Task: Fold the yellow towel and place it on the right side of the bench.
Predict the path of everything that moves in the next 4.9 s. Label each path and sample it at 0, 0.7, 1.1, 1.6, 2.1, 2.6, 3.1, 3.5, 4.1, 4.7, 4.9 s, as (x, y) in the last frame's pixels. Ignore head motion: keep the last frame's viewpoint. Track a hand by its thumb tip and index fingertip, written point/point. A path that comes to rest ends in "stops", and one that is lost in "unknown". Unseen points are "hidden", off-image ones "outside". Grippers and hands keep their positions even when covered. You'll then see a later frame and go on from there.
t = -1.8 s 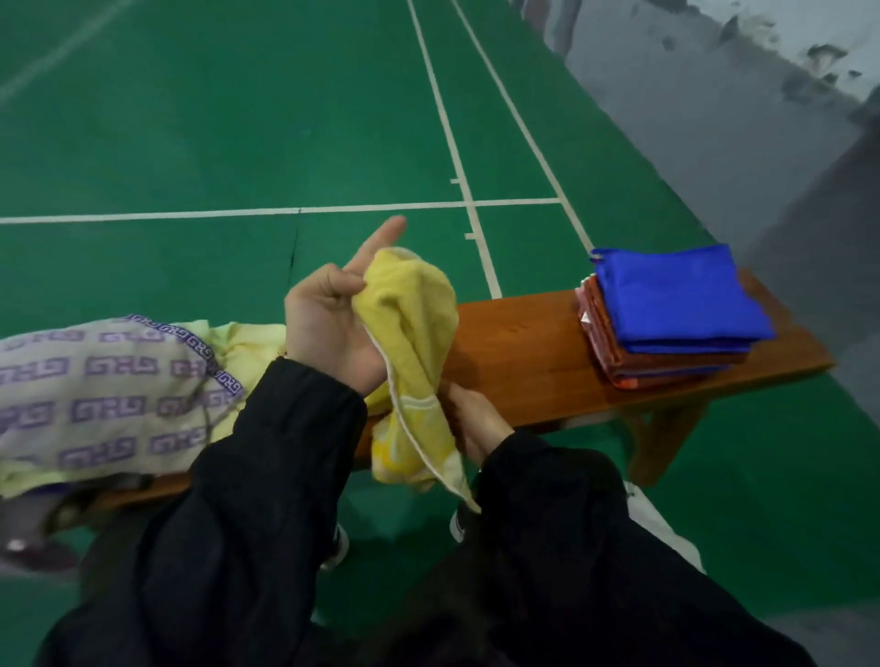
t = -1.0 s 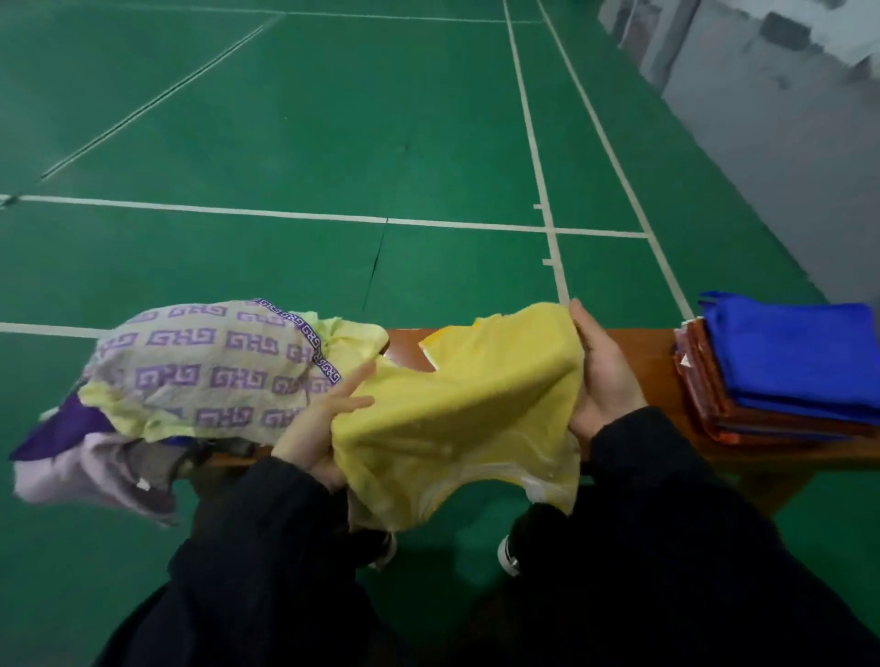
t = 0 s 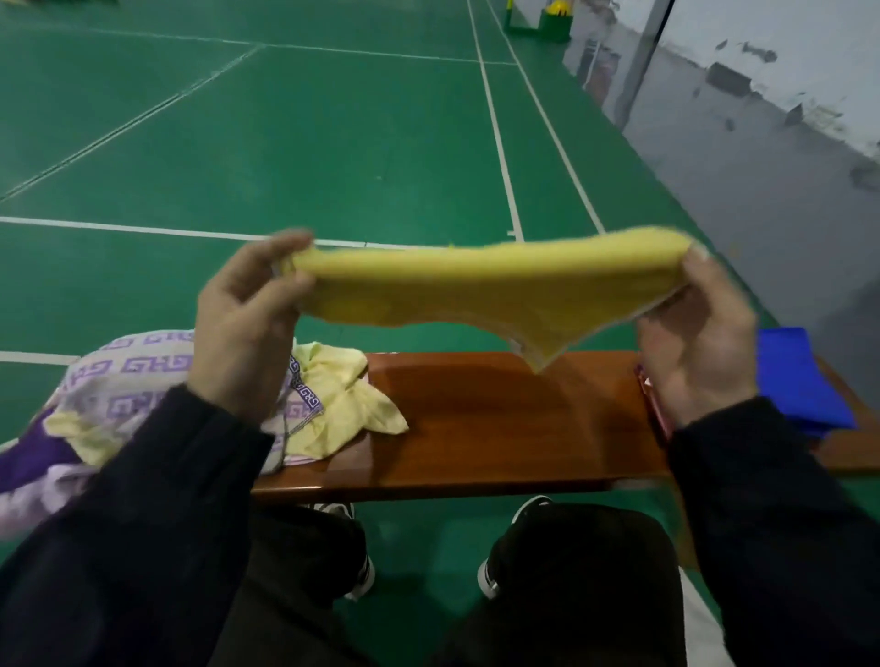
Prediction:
yellow towel with white trim: (495, 285) (462, 440) (461, 442) (474, 372) (476, 383) (470, 415) (475, 414) (475, 415) (472, 417) stops
left hand: (312, 281)/(309, 244) (355, 498)/(380, 488) (344, 543)/(367, 490) (311, 354)/(329, 339) (354, 258)/(338, 246) (426, 428)/(414, 395) (422, 488)/(412, 459) (407, 486)/(404, 470) (375, 469)/(390, 458) (379, 461)/(362, 453) (385, 435)/(361, 441)
right hand: (679, 255)/(650, 247) (566, 468)/(575, 444) (549, 516)/(546, 476) (625, 362)/(616, 368) (578, 275)/(589, 273) (497, 419)/(500, 385) (526, 428)/(521, 416) (553, 483)/(542, 467) (571, 466)/(554, 456) (558, 435)/(574, 417) (547, 413)/(564, 426)

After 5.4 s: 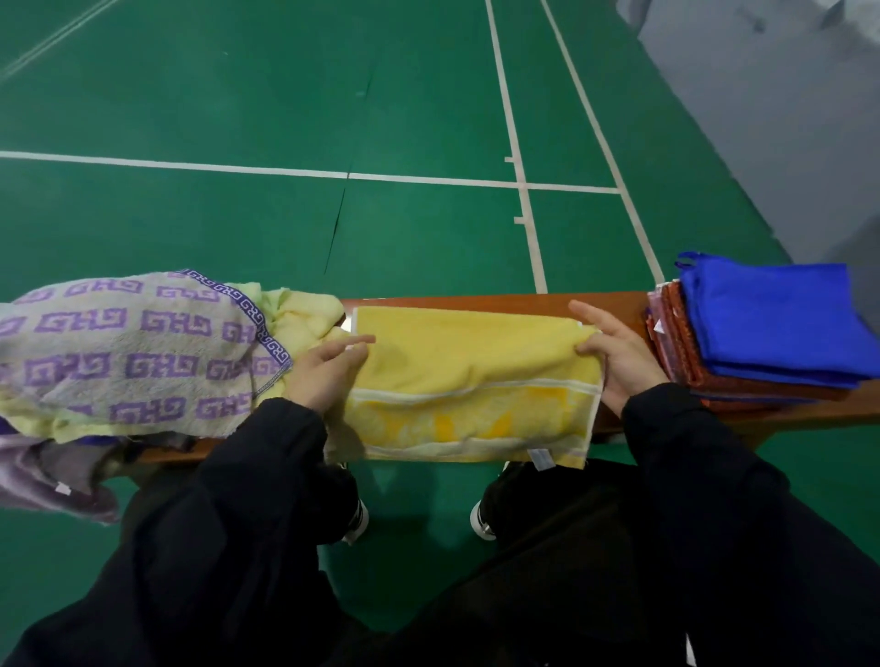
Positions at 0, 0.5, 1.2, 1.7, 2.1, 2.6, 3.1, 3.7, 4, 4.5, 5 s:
yellow towel with white trim: (470, 382) (476, 284) (449, 386) (446, 359) (441, 368) (443, 367) (480, 368) (526, 372) (538, 379) stops
left hand: (360, 350)/(374, 332) (324, 234)/(329, 213) (354, 396)/(348, 372) (331, 368)/(334, 341) (341, 383)/(335, 352) (404, 459)/(407, 423) (397, 458)/(423, 437) (433, 460)/(452, 431) (485, 371)/(491, 363) (504, 349)/(507, 310) (502, 367)/(476, 358)
right hand: (576, 350)/(567, 307) (631, 241)/(629, 211) (549, 371)/(565, 350) (563, 315)/(552, 307) (547, 326)/(537, 319) (442, 463)/(430, 398) (531, 403)/(518, 383) (512, 436)/(499, 427) (563, 374)/(561, 379) (576, 350)/(587, 377) (557, 367)/(582, 376)

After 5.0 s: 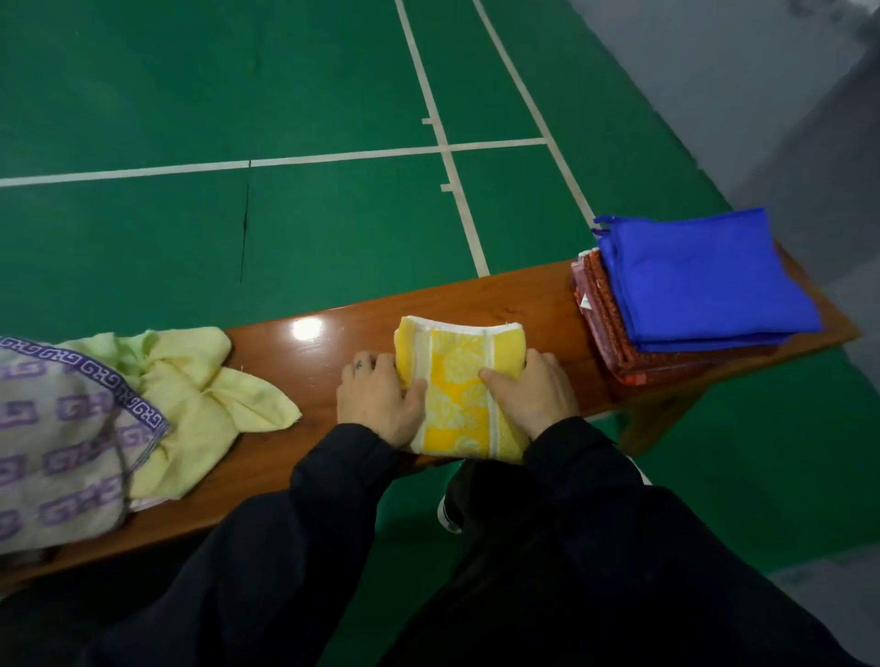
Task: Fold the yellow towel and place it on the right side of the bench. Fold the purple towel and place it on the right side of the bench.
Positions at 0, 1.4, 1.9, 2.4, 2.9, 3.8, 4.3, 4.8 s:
yellow towel with white trim: (461, 388) (692, 266) (697, 263) (710, 268) stops
purple patterned towel: (66, 440) (66, 440) (66, 440) (66, 440) (2, 421) (101, 353) (335, 219) (378, 409)
left hand: (421, 379)/(394, 371) (722, 287)/(678, 242) (695, 255)/(644, 228) (373, 343)/(372, 333) (50, 550)/(60, 492) outside (46, 177)/(59, 135) (281, 514)/(311, 500)
right hand: (482, 368)/(512, 370) (725, 259)/(724, 227) (708, 258)/(695, 255) (431, 315)/(428, 320) (149, 456)/(159, 454) (160, 359)/(165, 384) (437, 95)/(399, 76) (465, 439)/(449, 448)

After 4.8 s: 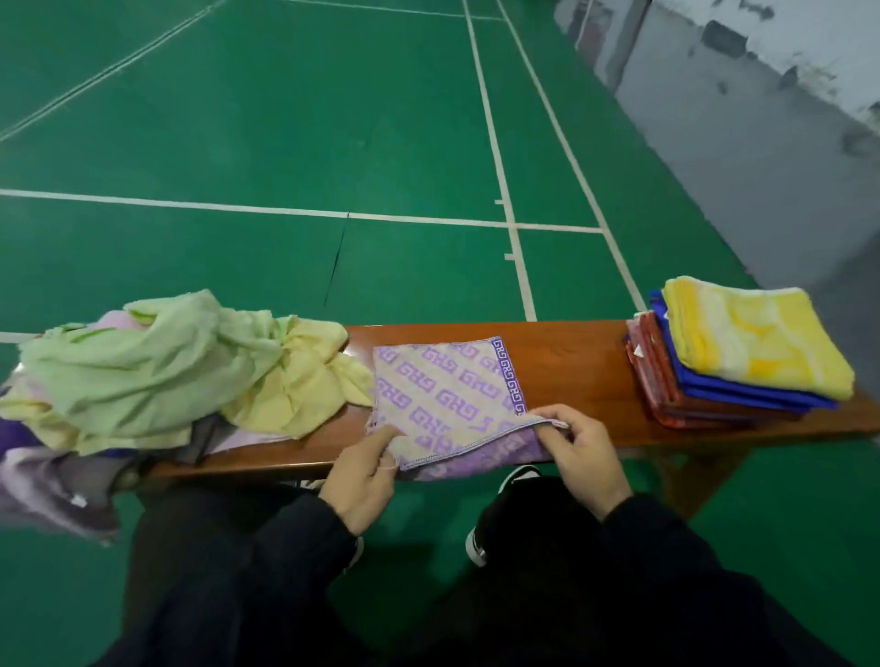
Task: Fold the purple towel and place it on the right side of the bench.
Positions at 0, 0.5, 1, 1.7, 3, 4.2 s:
purple patterned towel: (454, 406) (452, 381) (446, 386) (453, 384) (505, 394) (570, 356)
left hand: (394, 449)/(409, 450) (381, 347)/(384, 365) (389, 353)/(380, 367) (441, 487)/(446, 450) (466, 373)/(456, 389) (519, 350)/(532, 336)
right hand: (533, 426)/(523, 427) (502, 335)/(510, 360) (498, 348)/(505, 352) (457, 461)/(439, 416) (536, 384)/(553, 412) (625, 350)/(617, 336)

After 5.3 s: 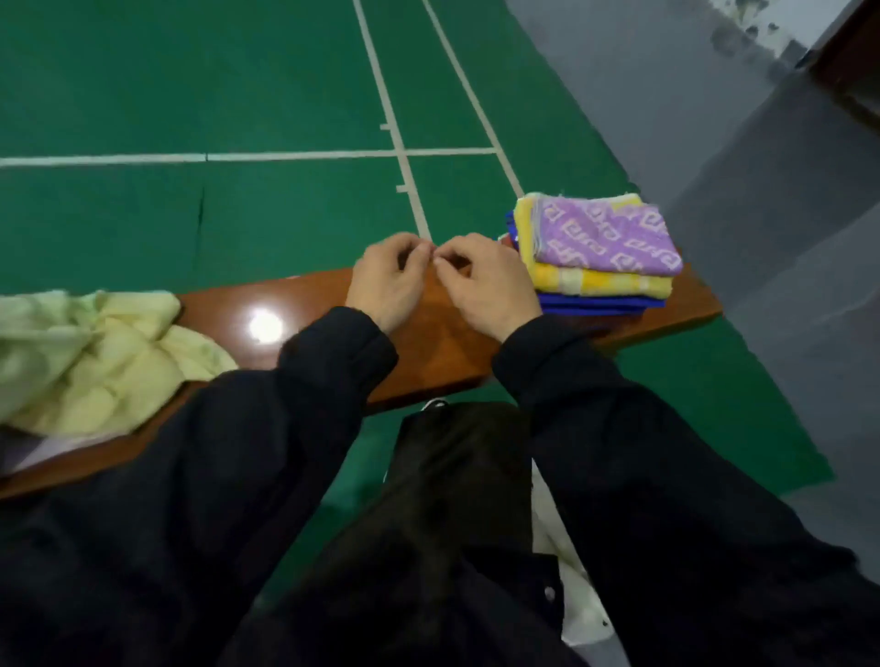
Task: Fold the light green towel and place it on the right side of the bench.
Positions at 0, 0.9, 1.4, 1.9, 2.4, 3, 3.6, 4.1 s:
light green towel: (34, 344) outside (90, 344) (177, 351) (183, 345) (131, 302) (209, 310) (220, 323)
left hand: (424, 247)/(434, 258) outside outside (98, 234)/(119, 216) (137, 270)/(139, 166) (15, 231)/(8, 32) (36, 243)/(53, 196) (52, 257)/(41, 192)
right hand: (438, 260)/(433, 265) (115, 396)/(107, 406) (134, 330)/(129, 308) (237, 351)/(225, 318) (245, 306)/(200, 335) (218, 304)/(174, 355) (334, 215)/(319, 217) (340, 254)/(330, 266)

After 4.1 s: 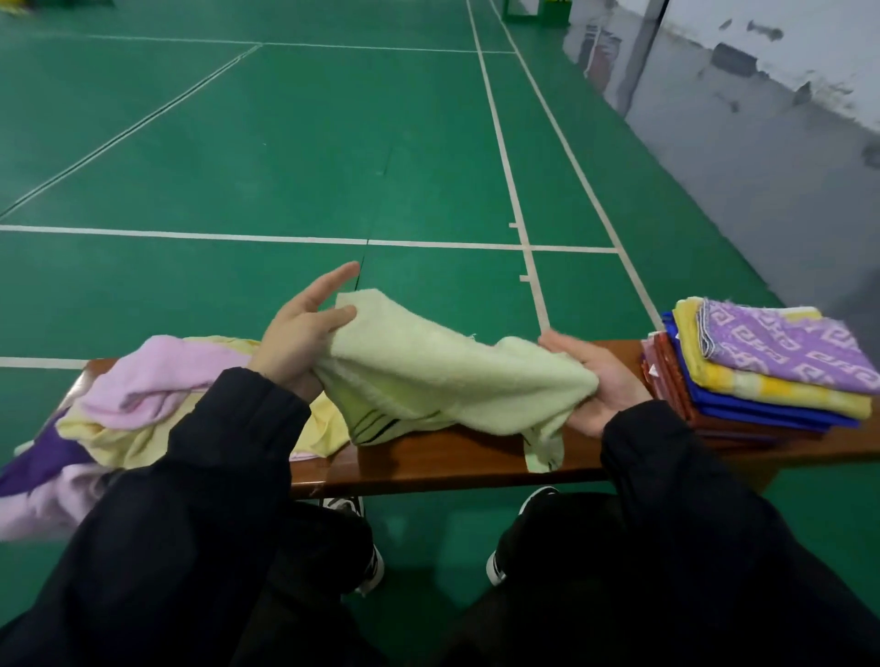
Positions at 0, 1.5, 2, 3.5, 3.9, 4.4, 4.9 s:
light green towel: (447, 374) (464, 424) (455, 420) (460, 411) (480, 411) (488, 412) (492, 416)
left hand: (355, 312)/(363, 269) (385, 462)/(392, 454) (396, 403)/(385, 384) (417, 373)/(417, 361) (495, 437)/(485, 397) (440, 422)/(435, 388) (413, 392)/(398, 390)
right hand: (544, 332)/(523, 340) (542, 447)/(549, 427) (509, 399)/(509, 384) (473, 384)/(478, 364) (535, 364)/(541, 345) (522, 409)/(526, 378) (569, 400)/(581, 404)

